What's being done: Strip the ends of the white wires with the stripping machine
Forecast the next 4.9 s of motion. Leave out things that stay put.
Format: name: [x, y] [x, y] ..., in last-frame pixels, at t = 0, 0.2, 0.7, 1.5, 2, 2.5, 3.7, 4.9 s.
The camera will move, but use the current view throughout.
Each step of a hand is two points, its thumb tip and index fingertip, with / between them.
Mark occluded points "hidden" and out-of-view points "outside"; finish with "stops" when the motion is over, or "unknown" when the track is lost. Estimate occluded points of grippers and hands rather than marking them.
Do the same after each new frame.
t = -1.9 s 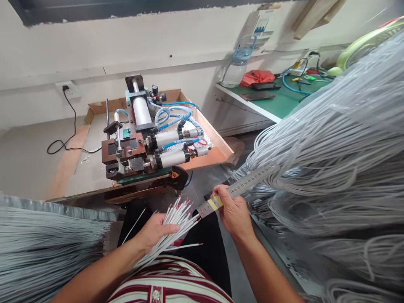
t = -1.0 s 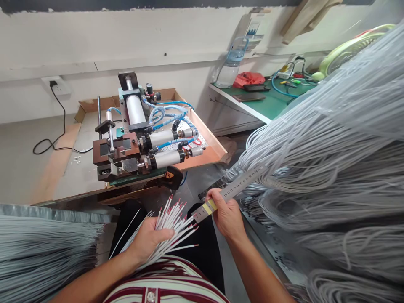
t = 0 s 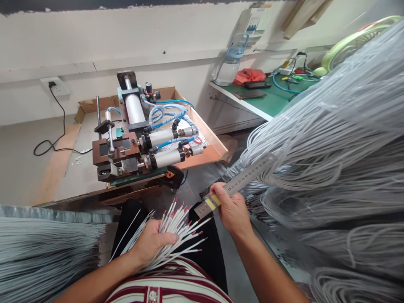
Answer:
steel ruler with yellow tape: [234, 186] [227, 183] [228, 187] [230, 185] [229, 183] [222, 179] [218, 183] [218, 190]
left hand: [177, 240]/[180, 237] [177, 243]/[182, 241] [180, 244]/[182, 242] [182, 243]/[183, 240] [182, 241]/[184, 236] [177, 228]/[184, 231] [177, 229]/[175, 242] [173, 232]/[172, 243]
right hand: [218, 186]/[214, 194] [212, 185]/[208, 194] [212, 187]/[208, 196] [211, 187]/[209, 198] [211, 185]/[208, 193] [207, 180]/[204, 188] [203, 185]/[201, 195] [204, 190]/[203, 199]

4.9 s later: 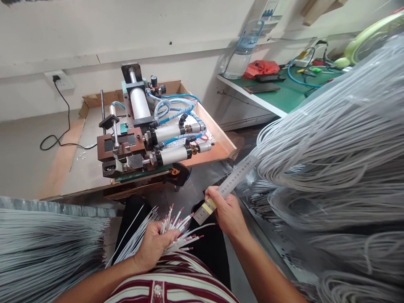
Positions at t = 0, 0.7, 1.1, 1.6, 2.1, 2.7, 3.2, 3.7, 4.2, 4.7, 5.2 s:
steel ruler with yellow tape: [225, 189] [223, 191] [220, 188] [215, 189] [218, 190] [203, 190] [203, 188] [193, 173] [205, 181] [213, 185] [211, 186]
bundle of white wires with red stripped tips: [165, 241] [164, 240] [165, 243] [166, 243] [167, 243] [164, 253] [157, 256] [158, 244] [164, 246] [170, 248] [168, 248]
left hand: [178, 230]/[177, 241] [176, 228]/[174, 240] [178, 234]/[176, 248] [179, 237]/[177, 249] [180, 237]/[177, 248] [177, 248]/[172, 262] [171, 252]/[167, 265] [164, 224]/[180, 240] [173, 227]/[181, 252] [177, 227]/[181, 251] [177, 229]/[178, 253]
right hand: [211, 188]/[209, 197] [209, 189]/[206, 198] [207, 186]/[204, 194] [203, 188]/[200, 197] [203, 189]/[200, 199] [182, 221]/[182, 216] [188, 210]/[192, 209] [185, 171]/[181, 180] [198, 176]/[193, 185] [205, 180]/[200, 188] [202, 181]/[198, 188]

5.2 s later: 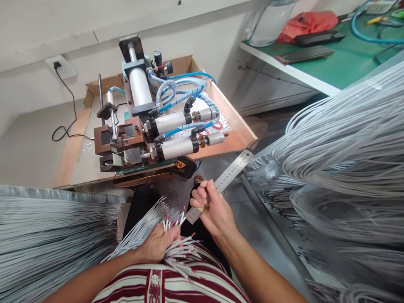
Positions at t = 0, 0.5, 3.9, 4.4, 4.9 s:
bundle of white wires with red stripped tips: [169, 244] [168, 246] [123, 266] [98, 255] [77, 275]
left hand: [179, 226]/[180, 249] [178, 228]/[177, 254] [157, 249]/[148, 223] [71, 291]/[78, 288] outside

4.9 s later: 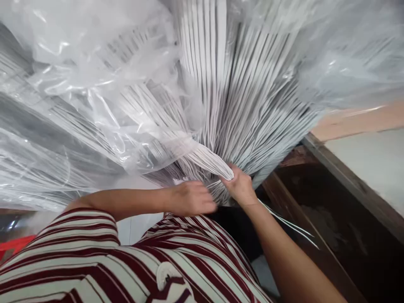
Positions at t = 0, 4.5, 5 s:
bundle of unstripped white wires: hidden [73, 206] [175, 217]
right hand: [222, 175]/[223, 166] [39, 255]/[85, 161] unknown

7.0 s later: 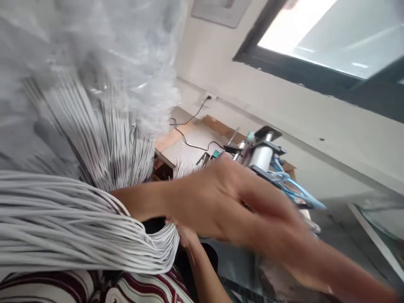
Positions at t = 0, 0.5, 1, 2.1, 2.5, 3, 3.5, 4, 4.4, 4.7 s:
bundle of unstripped white wires: hidden [172, 204] [174, 192] [197, 192] [200, 177] [202, 174] stops
single white wire: hidden hidden hidden [214, 190] [223, 192] [227, 187] [230, 181] stops

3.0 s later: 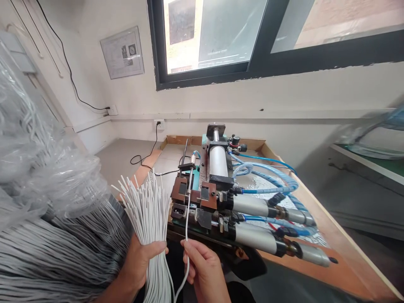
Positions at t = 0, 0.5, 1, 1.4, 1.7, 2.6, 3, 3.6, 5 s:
single white wire: [186, 236] [185, 227] [187, 225] [187, 225] [186, 225] [188, 228] [187, 225] [186, 226] [191, 249]
left hand: [165, 243]/[160, 237] [168, 244]/[165, 236] [168, 243]/[164, 234] [168, 242]/[164, 233] [168, 244]/[163, 233] [166, 245]/[163, 240] [166, 243]/[163, 237] [166, 246]/[162, 235] [175, 261]/[169, 239]
right hand: [184, 241]/[180, 248] [187, 224]/[181, 230] [189, 222]/[184, 231] [188, 223]/[183, 230] [187, 222]/[183, 229] [188, 228]/[183, 232] [188, 223]/[183, 229] [186, 225]/[183, 232] [185, 247]/[187, 252]

